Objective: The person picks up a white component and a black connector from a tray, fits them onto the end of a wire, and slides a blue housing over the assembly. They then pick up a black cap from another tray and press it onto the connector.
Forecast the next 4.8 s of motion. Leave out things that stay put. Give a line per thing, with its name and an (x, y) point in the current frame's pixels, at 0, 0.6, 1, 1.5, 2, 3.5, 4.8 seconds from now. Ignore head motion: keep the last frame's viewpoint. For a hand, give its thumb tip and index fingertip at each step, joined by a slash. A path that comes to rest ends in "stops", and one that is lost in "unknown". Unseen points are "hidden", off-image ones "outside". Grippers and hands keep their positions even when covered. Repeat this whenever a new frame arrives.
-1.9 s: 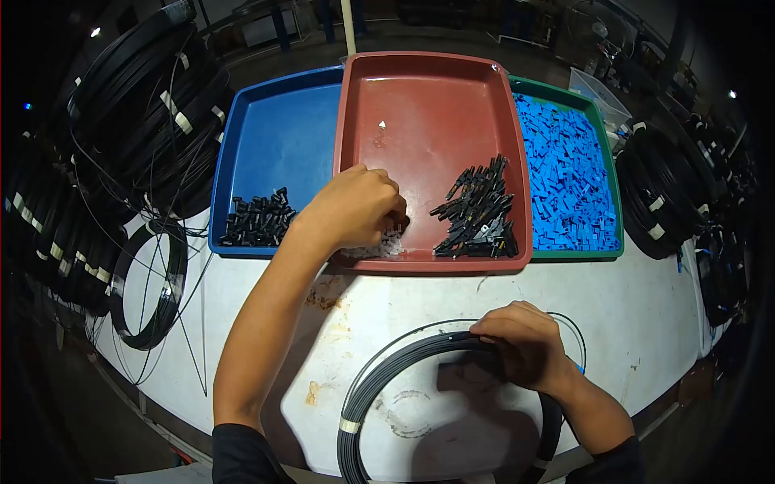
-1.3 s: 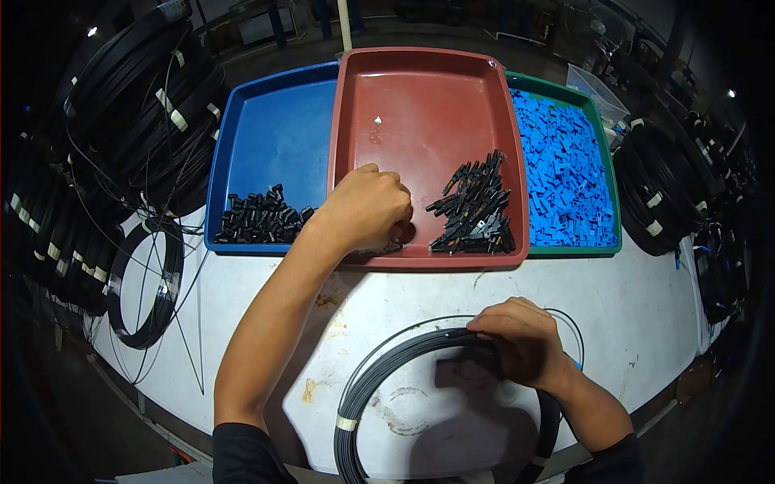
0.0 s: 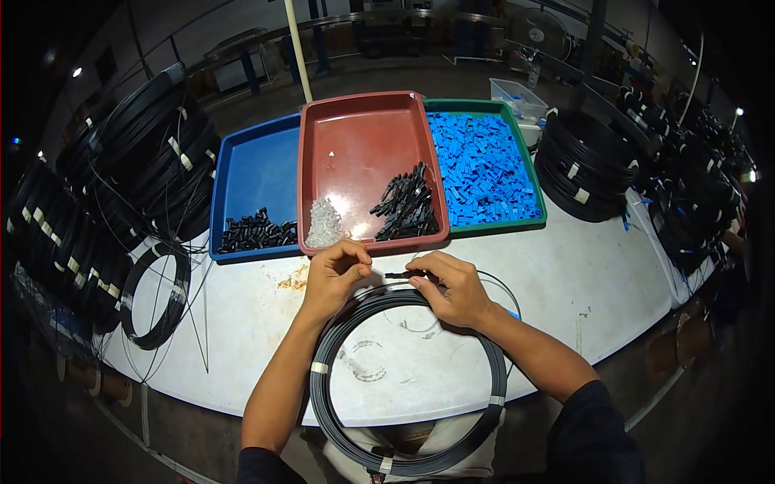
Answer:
small translucent white component: (367, 266) (383, 278) (383, 285) (383, 292) (383, 300) (383, 301) hidden
left hand: (375, 271)/(367, 261) (384, 283)/(378, 275) (383, 289)/(376, 284) (381, 295)/(380, 286) (388, 304)/(388, 294) (394, 311)/(386, 297) (416, 250)/(411, 240)
right hand: (414, 281)/(412, 270) (415, 279)/(413, 269) (415, 285)/(413, 277) (415, 292)/(413, 283) (413, 297)/(411, 288) (417, 298)/(413, 290) (407, 299)/(406, 289)

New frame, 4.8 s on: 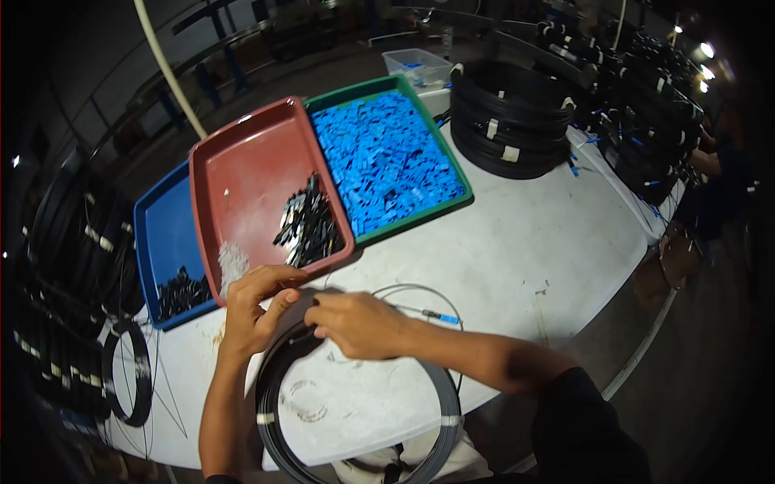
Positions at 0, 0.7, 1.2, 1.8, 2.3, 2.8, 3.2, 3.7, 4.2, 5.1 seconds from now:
coil of black cable with connector ends: (358, 409) (362, 375) (365, 376) (362, 376) (361, 374) (355, 379) (346, 412) (341, 421) (337, 419) (334, 418)
small translucent white component: hidden (293, 339) hidden hidden (293, 340) (290, 338) (288, 336) (284, 334) (280, 330) (286, 327)
blue connector housing: hidden hidden hidden hidden hidden hidden (239, 249) (249, 307) (268, 320) (278, 328)
left hand: (301, 289)/(300, 275) (392, 176)/(400, 165) (380, 134)/(385, 112) (372, 166)/(390, 160) (411, 196)/(417, 191) (391, 192)/(408, 170) (232, 253)/(238, 234) (247, 310)/(248, 304) (280, 333)/(266, 320) (289, 339)/(273, 331)
right hand: (320, 334)/(316, 325) (332, 334)/(321, 325) (330, 335)/(315, 322) (330, 340)/(314, 325) (331, 335)/(321, 326) (330, 336)/(321, 328) (319, 330)/(313, 323) (316, 334)/(309, 324) (316, 335)/(302, 327) (315, 343)/(302, 334)

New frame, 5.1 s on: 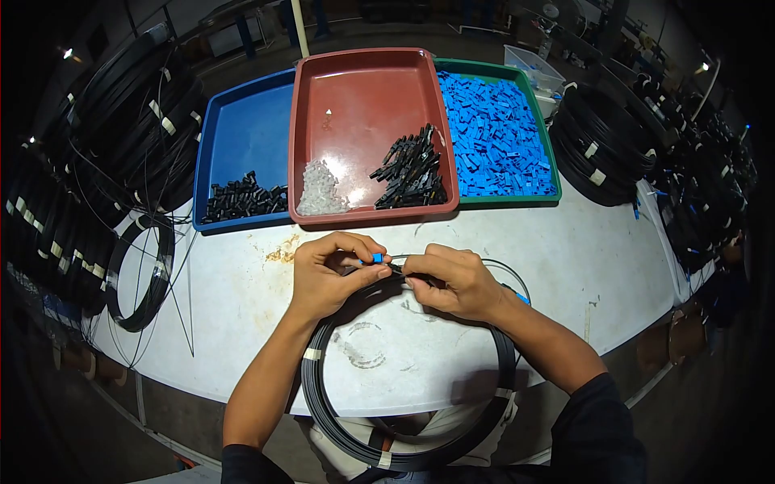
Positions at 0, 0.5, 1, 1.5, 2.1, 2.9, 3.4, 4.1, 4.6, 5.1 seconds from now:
blue connector housing: (377, 258) (377, 256) (380, 259) (379, 255) (375, 243) (379, 252) (385, 260) (384, 263) (385, 279) (390, 283)
left hand: (383, 273)/(371, 259) (384, 270)/(373, 255) (385, 273)/(374, 258) (384, 269)/(375, 253) (375, 260)/(370, 246) (382, 263)/(356, 212) (385, 266)/(368, 222) (389, 270)/(385, 256) (391, 287)/(386, 274) (398, 289)/(392, 277)
right hand: (412, 284)/(405, 270) (412, 283)/(405, 268) (411, 286)/(407, 276) (414, 285)/(404, 270) (415, 268)/(410, 252) (426, 252)/(425, 240) (421, 259)/(421, 245) (423, 261)/(423, 253) (421, 269)/(423, 263) (419, 276)/(422, 271)

